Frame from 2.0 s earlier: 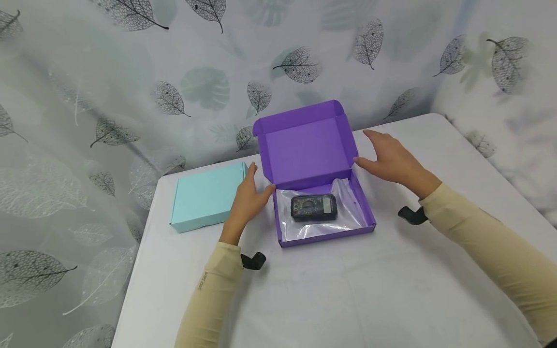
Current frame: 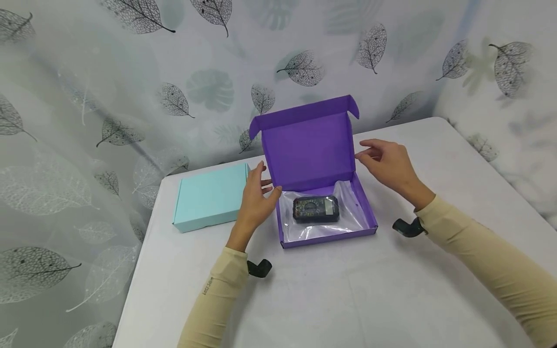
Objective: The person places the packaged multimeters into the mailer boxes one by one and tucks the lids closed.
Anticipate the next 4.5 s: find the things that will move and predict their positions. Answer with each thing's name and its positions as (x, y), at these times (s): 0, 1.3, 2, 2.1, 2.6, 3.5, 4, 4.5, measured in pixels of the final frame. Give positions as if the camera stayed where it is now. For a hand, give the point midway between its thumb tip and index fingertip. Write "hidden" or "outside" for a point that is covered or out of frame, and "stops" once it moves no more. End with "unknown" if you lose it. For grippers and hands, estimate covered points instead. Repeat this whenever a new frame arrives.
purple mailer box: (316, 182) (319, 190) (322, 202) stops
left hand: (274, 174) (273, 176) (274, 186) (272, 186) (269, 190) (267, 195) (266, 200) (267, 206)
right hand: (362, 149) (362, 155) (364, 176) (364, 178) (364, 182) (369, 184) (381, 168) (376, 189)

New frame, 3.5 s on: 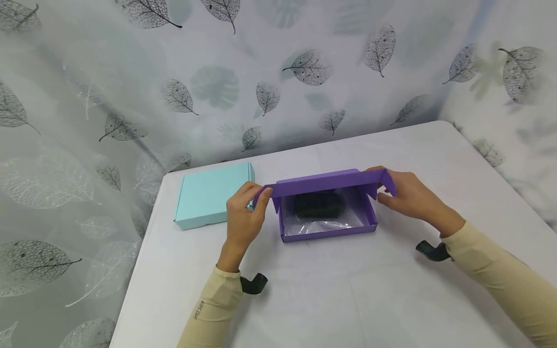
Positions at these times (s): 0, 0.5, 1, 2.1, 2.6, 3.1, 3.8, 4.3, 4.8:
left hand: (272, 195) (271, 200) (272, 206) (276, 217) (278, 223) (279, 225) (280, 227) (284, 224) (285, 225)
right hand: (374, 186) (388, 170) (382, 191) (380, 206) (379, 211) (379, 214) (378, 217) stops

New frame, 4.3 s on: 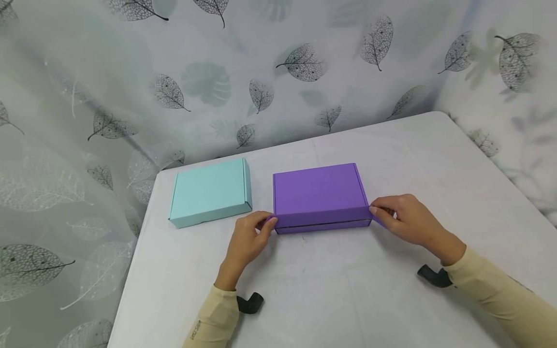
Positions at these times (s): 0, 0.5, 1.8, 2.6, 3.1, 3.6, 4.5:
left hand: (278, 222) (279, 224) (279, 234) (276, 233) (276, 232) (278, 235) (278, 238)
right hand: (374, 214) (373, 217) (371, 224) stops

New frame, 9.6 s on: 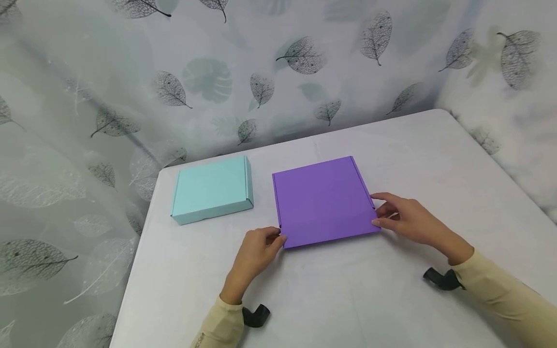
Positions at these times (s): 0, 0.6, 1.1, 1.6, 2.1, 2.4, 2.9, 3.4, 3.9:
purple mailer box: (323, 201) (323, 200) (323, 199) (322, 198) (322, 197) (321, 196) (322, 193) (322, 189) hidden
left hand: (287, 237) (289, 237) (286, 223) (288, 222) (289, 221) (288, 221) (289, 217) (290, 212) unknown
right hand: (374, 212) (373, 209) (370, 204) (365, 207) (365, 207) (366, 208) (365, 205) (364, 201) unknown

